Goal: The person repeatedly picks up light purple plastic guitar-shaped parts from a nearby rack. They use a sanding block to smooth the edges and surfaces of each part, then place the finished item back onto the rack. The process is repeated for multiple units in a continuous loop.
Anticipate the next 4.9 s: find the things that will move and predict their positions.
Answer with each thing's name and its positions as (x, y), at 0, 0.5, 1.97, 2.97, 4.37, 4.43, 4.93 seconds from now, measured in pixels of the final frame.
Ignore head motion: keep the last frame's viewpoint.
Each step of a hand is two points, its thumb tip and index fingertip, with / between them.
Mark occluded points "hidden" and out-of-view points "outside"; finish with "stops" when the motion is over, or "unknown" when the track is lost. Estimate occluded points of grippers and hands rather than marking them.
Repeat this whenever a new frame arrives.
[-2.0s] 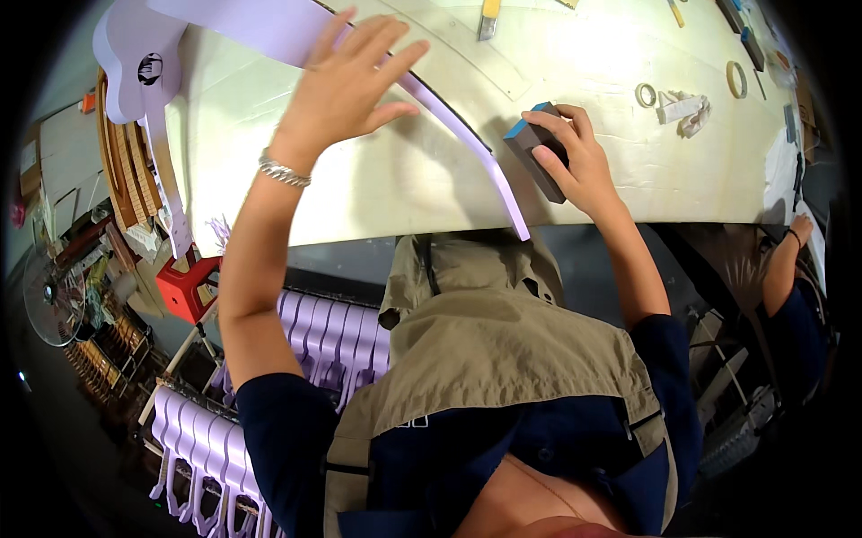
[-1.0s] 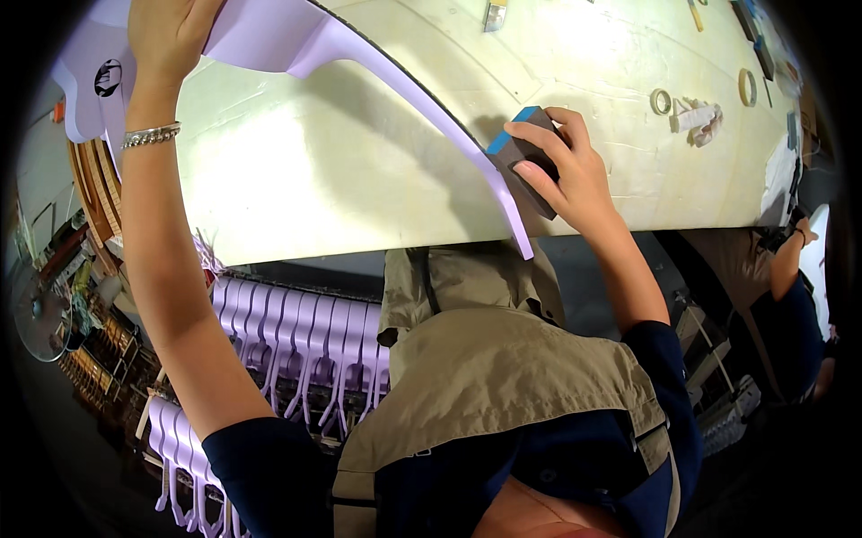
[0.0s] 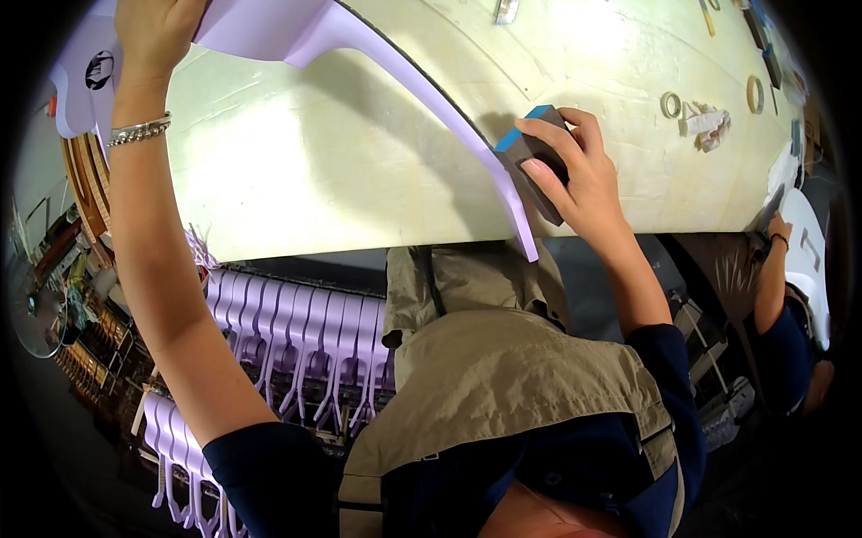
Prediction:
light purple guitar: (280, 27) (282, 29) (281, 40) (319, 28) (329, 32) (331, 33) (315, 39)
gray and blue sanding block: (535, 161) (451, 58) (506, 120) (598, 89) stops
yellow-handled scraper knife: (508, 9) (508, 9) (508, 9) outside (479, 52) (486, 62) (533, 144)
left hand: outside outside outside outside/(375, 9) (523, 175)/(502, 140) (523, 176)/(503, 143) (524, 183)/(491, 124)
right hand: (523, 160)/(524, 124) (435, 51)/(437, 18) (490, 112)/(485, 77) outside (470, 69)/(452, 58) (481, 83)/(462, 71) (526, 150)/(508, 132)

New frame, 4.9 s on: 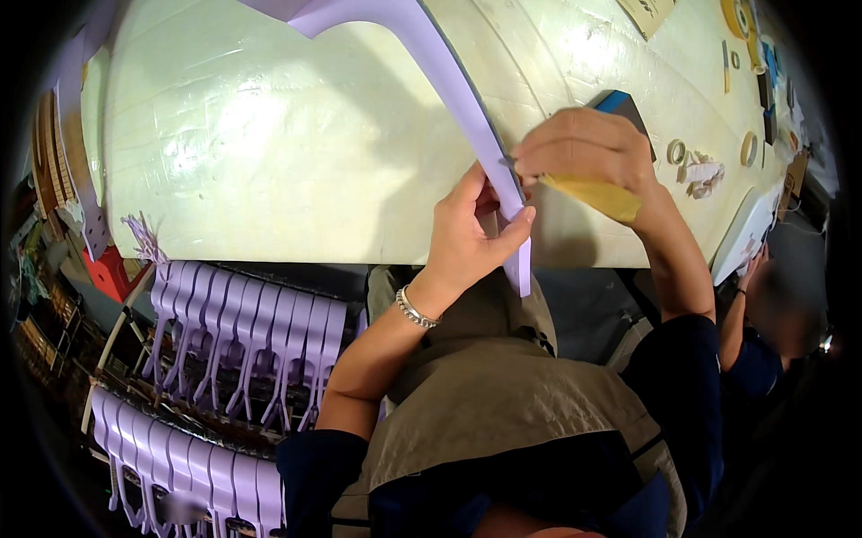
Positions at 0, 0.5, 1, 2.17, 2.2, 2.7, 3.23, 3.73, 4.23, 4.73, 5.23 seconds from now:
light purple guitar: (317, 9) (309, 8) outside (376, 275) (379, 282) (364, 314) (367, 317) (361, 332) stops
yellow-handled scraper knife: (576, 190) (588, 217) (601, 9) stops
left hand: (526, 212)/(500, 143) (523, 206)/(495, 141) (479, 59)/(441, 18) (363, 315)/(359, 318) (365, 318)/(364, 321) (362, 352)/(365, 355) (362, 355)/(365, 358) (354, 368)/(359, 369) (353, 374)/(361, 365) (329, 368)/(336, 368) (324, 365)/(325, 368)
right hand: (546, 184)/(535, 163) (558, 207)/(555, 195) (511, 205)/(527, 134) (365, 430)/(357, 437) (366, 425)/(357, 433) (366, 375)/(353, 377) (355, 379)/(343, 382) (357, 375)/(346, 377) (358, 374)/(347, 375) (358, 375)/(347, 375) (371, 368)/(359, 368)

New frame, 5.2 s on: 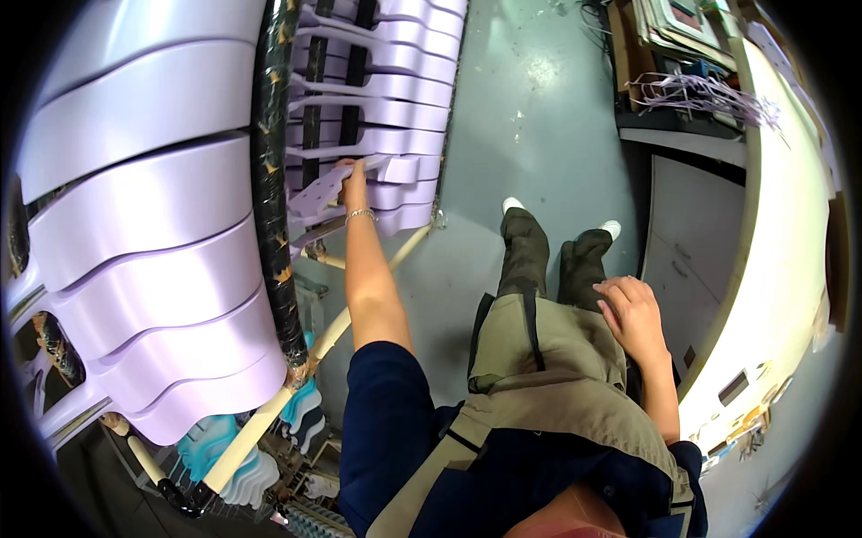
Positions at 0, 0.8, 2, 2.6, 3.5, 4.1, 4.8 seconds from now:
light purple guitar: (380, 169) (768, 384) (804, 268) (812, 336) (812, 294) (819, 292) (810, 290)
left hand: (362, 160)/(354, 161) outside unknown
right hand: (606, 303)/(603, 288) (759, 299)/(758, 267) (756, 365)/(763, 322) unknown

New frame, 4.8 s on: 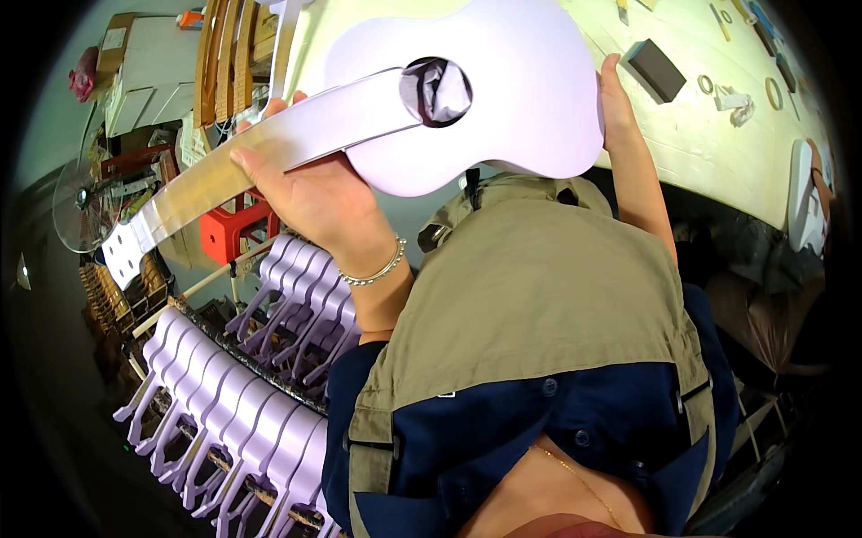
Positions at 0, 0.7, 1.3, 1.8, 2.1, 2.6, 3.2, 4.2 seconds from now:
light purple guitar: (404, 100) (421, 95) (366, 127) (376, 162) (385, 183) (397, 155) (400, 150) (397, 141)
left hand: (230, 160)/(245, 122) (303, 185)/(255, 78) (251, 203)/(247, 159) (294, 205)/(312, 178) (348, 182)/(370, 163) (336, 186)/(355, 168) (339, 192)/(354, 176) (296, 148)/(261, 144)
right hand: (613, 53)/(559, 60) (580, 103)/(578, 70) (546, 119)/(561, 55) (508, 157)/(523, 47) (492, 206)/(475, 68) (556, 124)/(503, 75) (565, 118)/(506, 56) (542, 122)/(555, 37)

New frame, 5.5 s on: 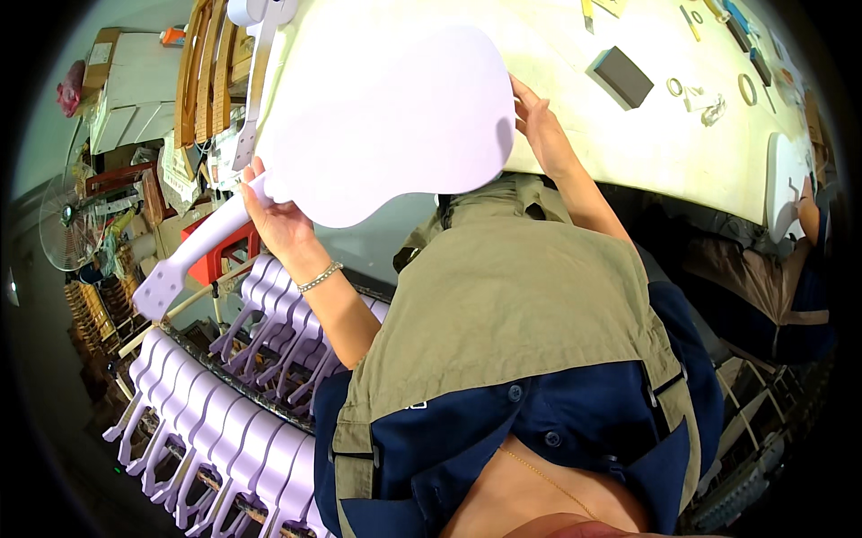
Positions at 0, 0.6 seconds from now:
light purple guitar: (350, 148) (368, 138)
right hand: (545, 98)/(502, 76) (577, 82)/(514, 65)

